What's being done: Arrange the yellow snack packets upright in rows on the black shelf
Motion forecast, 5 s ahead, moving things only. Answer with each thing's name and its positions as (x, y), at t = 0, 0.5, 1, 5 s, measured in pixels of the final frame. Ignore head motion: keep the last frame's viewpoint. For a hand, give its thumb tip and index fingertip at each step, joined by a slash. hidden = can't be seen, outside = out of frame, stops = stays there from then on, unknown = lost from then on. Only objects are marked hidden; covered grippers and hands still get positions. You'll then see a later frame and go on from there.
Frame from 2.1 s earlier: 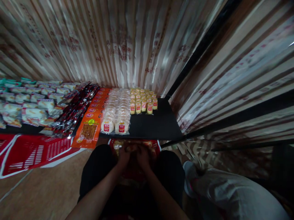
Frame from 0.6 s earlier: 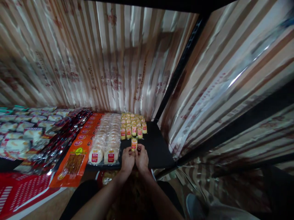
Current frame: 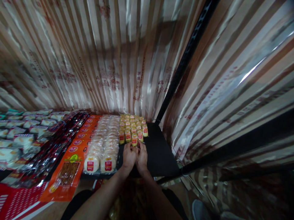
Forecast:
right hand: (138, 148)/(137, 140) (138, 149)/(135, 141) (137, 149)/(135, 141) (130, 196)/(128, 187)

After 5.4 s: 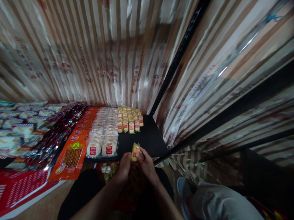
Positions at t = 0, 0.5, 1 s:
yellow snack packet: (136, 152) (147, 129) (143, 124)
left hand: (130, 154)/(133, 154) (140, 143)/(142, 136) (143, 137)/(142, 130)
right hand: (137, 154)/(136, 147) (148, 130)/(149, 126) (145, 125)/(145, 122)

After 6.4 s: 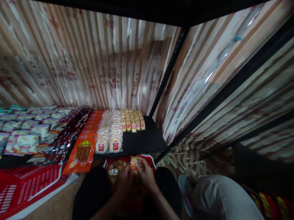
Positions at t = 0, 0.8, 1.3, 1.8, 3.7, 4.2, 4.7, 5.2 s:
yellow snack packet: (134, 164) (130, 138) (126, 130) stops
yellow snack packet: hidden hidden hidden hidden hidden hidden (135, 163) (134, 139)
left hand: (133, 171)/(134, 166) (133, 151)/(133, 143) (131, 140)/(128, 135) (130, 139)/(126, 135) (128, 182)/(128, 178) (129, 181)/(129, 176) (133, 171)/(133, 165) (133, 147)/(132, 140)
right hand: (137, 164)/(135, 160) (132, 140)/(132, 137) (128, 133)/(128, 132) (128, 134)/(127, 131) (130, 177)/(130, 170) (132, 178)/(132, 175) unknown

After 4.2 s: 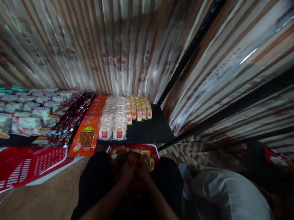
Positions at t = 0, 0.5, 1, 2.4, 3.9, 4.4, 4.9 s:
yellow snack packet: hidden (139, 151) (139, 128) (135, 118) stops
left hand: (132, 166)/(132, 162) (137, 160)/(137, 154) (138, 136)/(137, 129) (137, 125)/(137, 122) unknown

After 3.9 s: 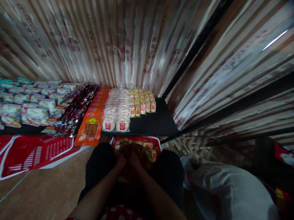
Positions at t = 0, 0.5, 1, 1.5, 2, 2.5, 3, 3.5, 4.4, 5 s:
yellow snack packet: hidden hidden hidden (139, 149) (142, 141) (145, 131) (137, 120) (134, 117) stops

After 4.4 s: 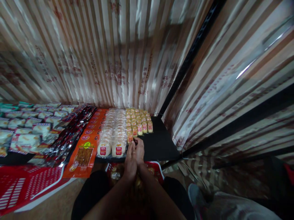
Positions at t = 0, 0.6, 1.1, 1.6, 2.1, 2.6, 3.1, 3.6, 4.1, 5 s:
yellow snack packet: hidden hidden hidden hidden hidden (131, 178) (131, 173) (138, 168) (140, 160) (139, 139)
left hand: (134, 150)/(133, 144) (127, 191)/(129, 189) unknown
right hand: (134, 142)/(134, 140) (131, 186)/(128, 181) (123, 181)/(120, 176) (123, 178)/(120, 174) (128, 176)/(126, 175) (133, 179)/(131, 176) (134, 180)/(134, 172) (141, 178)/(141, 166) (144, 163)/(143, 159) (138, 142)/(141, 136)

